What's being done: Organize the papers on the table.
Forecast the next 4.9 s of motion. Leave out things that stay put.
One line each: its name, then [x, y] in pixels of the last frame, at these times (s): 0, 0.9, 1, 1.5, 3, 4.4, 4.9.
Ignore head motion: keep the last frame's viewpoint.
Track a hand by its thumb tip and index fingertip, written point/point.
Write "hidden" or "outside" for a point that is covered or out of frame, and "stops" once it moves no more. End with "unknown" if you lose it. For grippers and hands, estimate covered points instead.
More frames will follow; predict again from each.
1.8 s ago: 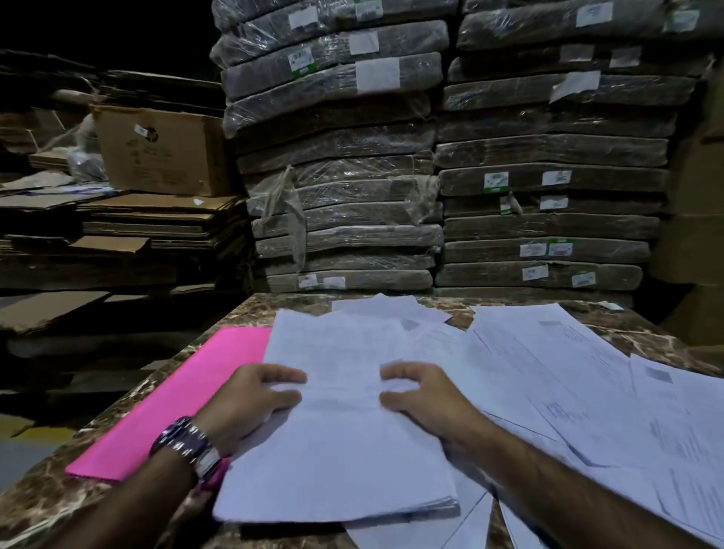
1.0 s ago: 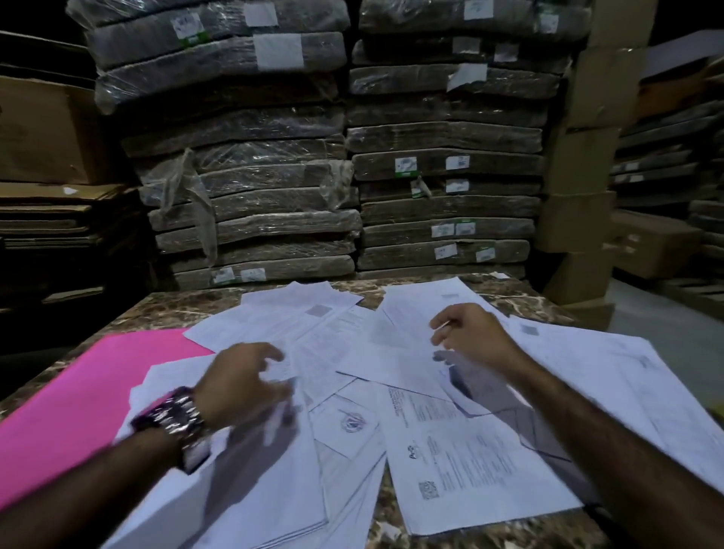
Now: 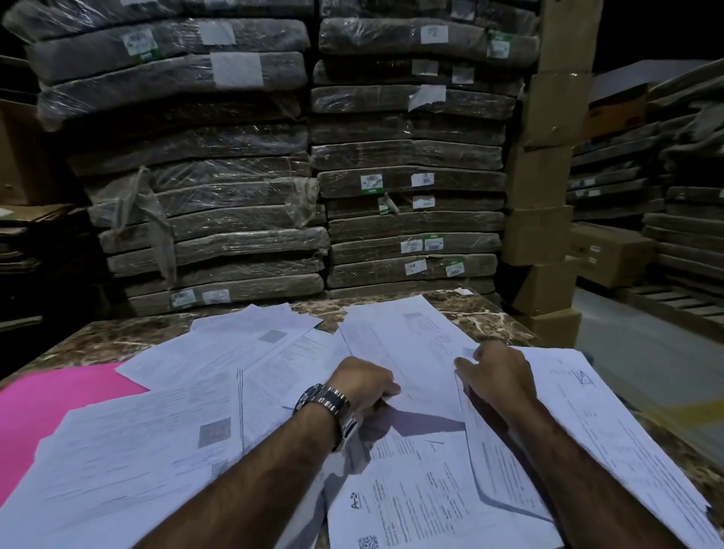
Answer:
printed sheet with QR code and blue stamp: [407, 357] [221, 404] [184, 438] [114, 529] [165, 510] hidden hidden
white sheet with short text lines: hidden [336, 390] [336, 390] [336, 390] [359, 366] outside [132, 515]
left hand: [393, 387]/[394, 382] [140, 460]/[160, 410] [87, 497]/[108, 439] outside/[10, 532] [299, 360]/[302, 360] outside/[19, 504] [192, 470]/[192, 429]
right hand: [458, 357]/[478, 356] [294, 398]/[298, 363] [262, 424]/[265, 394] [198, 505]/[213, 460] [395, 366]/[411, 361] [189, 480]/[214, 418] [345, 440]/[358, 414]

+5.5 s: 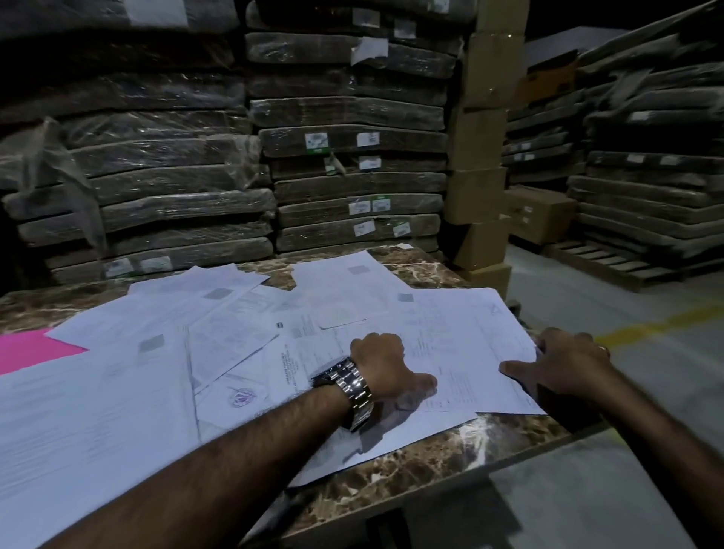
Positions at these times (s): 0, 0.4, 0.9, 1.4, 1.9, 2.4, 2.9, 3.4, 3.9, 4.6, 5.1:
stack of white documents: [90, 436] [90, 436] [90, 436] [90, 436] [90, 436] [90, 436] [90, 436] [48, 475] [50, 469] [40, 434] [28, 437]
signed invoice sheet: [469, 349] [465, 342] [463, 342] [452, 334] [326, 341] [45, 443] [21, 477] [14, 480] hidden hidden hidden
left hand: [437, 376]/[401, 365] [440, 392]/[412, 370] [432, 378]/[410, 352] [416, 339]/[390, 326] [279, 343]/[271, 309] outside outside outside outside outside outside
right hand: [497, 362]/[539, 363] [487, 335]/[504, 332] [498, 326]/[494, 317] [489, 308]/[477, 300] [379, 327]/[373, 310] [140, 406]/[156, 375] [132, 439]/[165, 378] [132, 395]/[170, 379] [126, 401]/[161, 393] [123, 412]/[129, 403] [111, 414]/[113, 412]

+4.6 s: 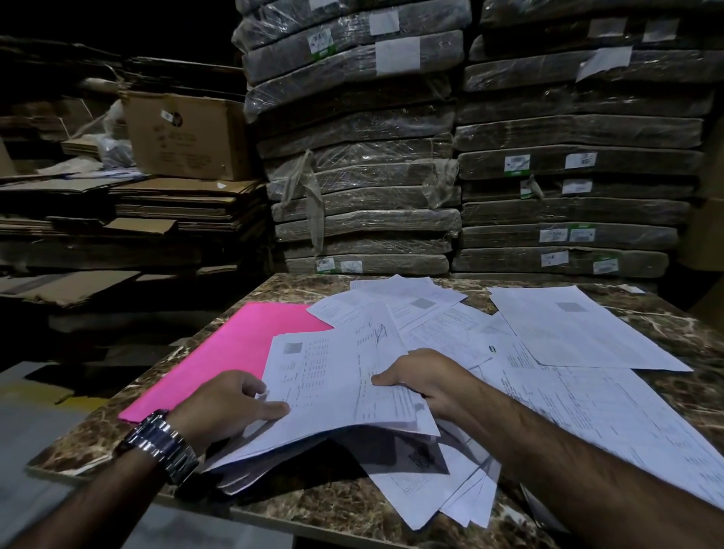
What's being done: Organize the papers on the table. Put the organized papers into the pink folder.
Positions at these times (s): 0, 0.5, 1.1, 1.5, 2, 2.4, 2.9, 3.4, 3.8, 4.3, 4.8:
stack of white documents: [328, 385] [324, 385] [316, 403] [284, 418] [366, 300] [404, 268] [412, 276] [421, 286] [420, 283] [417, 293] [406, 361]
left hand: [291, 405]/[272, 394] [282, 387]/[273, 377] [273, 411]/[279, 395] [228, 413]/[248, 381] [319, 312]/[322, 284] [355, 302]/[363, 284] [368, 303]/[379, 289] [373, 289]/[382, 272] [372, 294]/[381, 280] [374, 304]/[382, 291] [278, 337]/[277, 338]
right hand: [378, 388]/[377, 382] [374, 387]/[371, 386] [362, 396]/[359, 387] [341, 393]/[333, 381] [410, 300]/[410, 278] [449, 290]/[497, 219] [461, 288]/[453, 269] [467, 288]/[460, 272] [463, 298]/[457, 285] [455, 310]/[452, 296] [439, 350]/[433, 343]

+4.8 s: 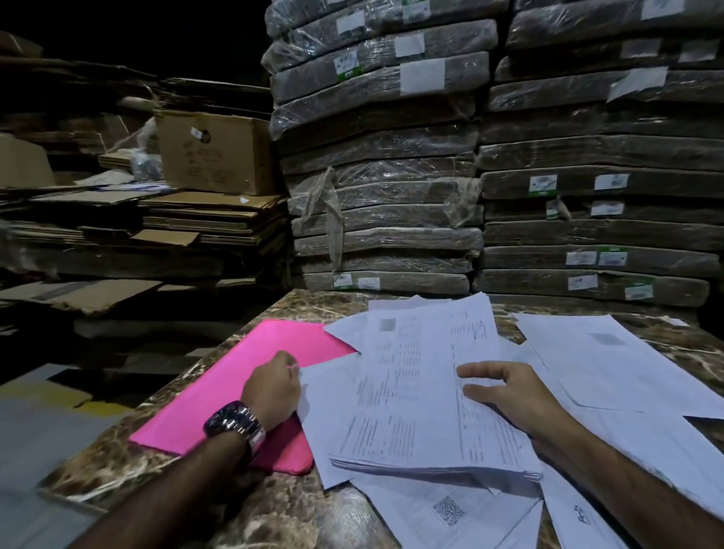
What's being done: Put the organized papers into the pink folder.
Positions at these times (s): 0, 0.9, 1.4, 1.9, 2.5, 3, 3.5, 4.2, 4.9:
pink zip folder: [232, 383] [161, 399] [166, 394] [231, 410] [275, 400] [266, 385] [294, 378] [311, 377] [305, 377]
stack of white documents: [428, 391] [419, 400] [422, 399] [430, 390] [452, 365] [444, 379] [441, 393] [439, 396] [423, 392]
left hand: [295, 359]/[294, 359] [265, 388]/[244, 392] [247, 375]/[232, 378] [281, 357]/[275, 362] [319, 365]/[325, 357] [334, 379]/[337, 360] [355, 378]/[367, 366] [339, 453]/[361, 418] [358, 393]/[353, 405]
right hand: [465, 383]/[458, 375] [454, 390]/[447, 380] [455, 392]/[447, 381] [465, 383]/[457, 371] [491, 371]/[484, 357] [484, 385]/[475, 371] [478, 390]/[470, 378] [473, 396]/[465, 383] [435, 397]/[431, 386]

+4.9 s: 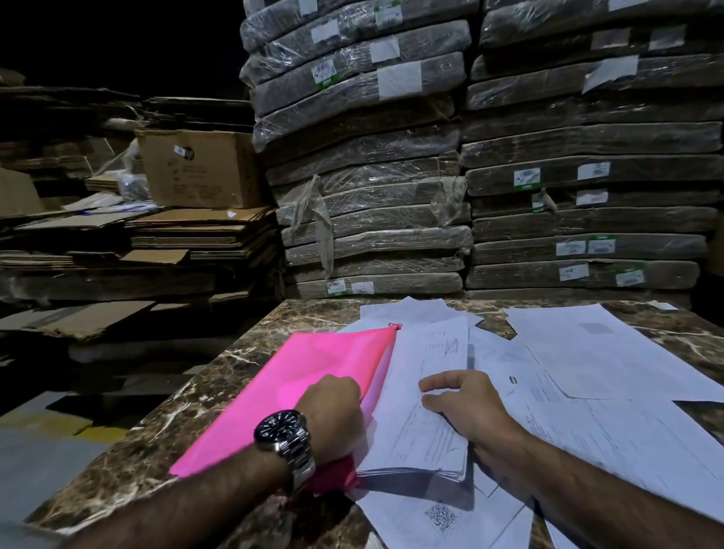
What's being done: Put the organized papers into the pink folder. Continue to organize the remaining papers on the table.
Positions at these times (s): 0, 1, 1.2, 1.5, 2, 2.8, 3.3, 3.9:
pink zip folder: [288, 391] [226, 404] [194, 410] [173, 423] [177, 434] [206, 424] stops
stack of white documents: [413, 396] [292, 428] [263, 432] [255, 437] hidden hidden hidden hidden
sheet with two QR codes and stamp: [346, 429] [346, 429] [346, 429] [346, 429] [346, 429] [378, 401] [439, 440] [475, 470]
left hand: [347, 402]/[342, 414] [290, 404]/[259, 430] [269, 412]/[243, 427] [252, 417]/[234, 433] [320, 407]/[304, 415] [431, 401]/[422, 402] [444, 371]/[421, 393] [433, 418]/[394, 402]
right hand: [425, 400]/[420, 390] [313, 416]/[295, 409] [277, 429]/[267, 419] [266, 429]/[260, 422] [388, 374]/[370, 371] [470, 385]/[465, 401] [497, 386]/[482, 376] [505, 394]/[495, 384]

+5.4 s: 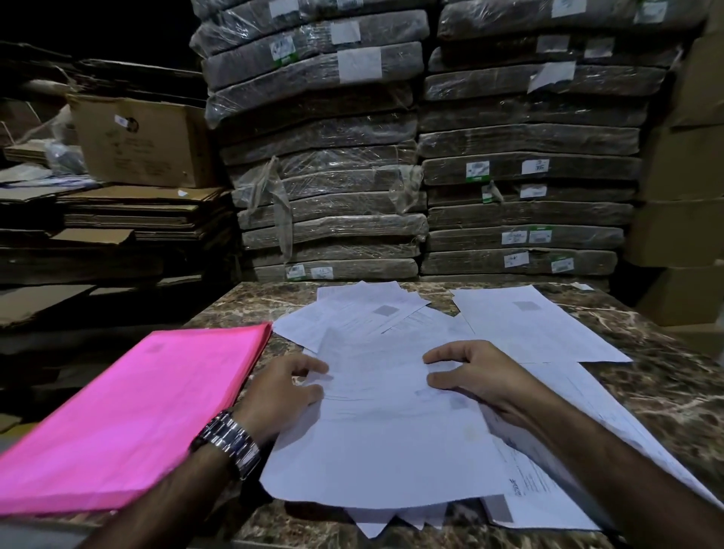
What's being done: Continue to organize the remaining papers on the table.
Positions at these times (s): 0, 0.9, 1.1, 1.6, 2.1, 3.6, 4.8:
faintly printed white sheet: [382, 413] [415, 404] [415, 404] [415, 404] [415, 404] hidden hidden
white form with grey QR code: [534, 324] [534, 324] [534, 324] [531, 318] [523, 313] [363, 426] [341, 406]
invoice sheet with logo and QR code: [566, 436] [566, 436] [566, 436] [566, 436] [566, 436] [566, 436] [537, 421]
left hand: [326, 389]/[331, 362] [417, 367]/[411, 346] [498, 352]/[482, 334] [512, 334]/[491, 339] [487, 330]/[493, 322] [303, 447]/[297, 403] [483, 415]/[463, 375]
right hand: [429, 385]/[424, 366] [504, 344]/[518, 347] [558, 345]/[597, 343] [572, 346]/[588, 324] [564, 328]/[564, 317] [416, 439]/[419, 393] [593, 415]/[596, 404]

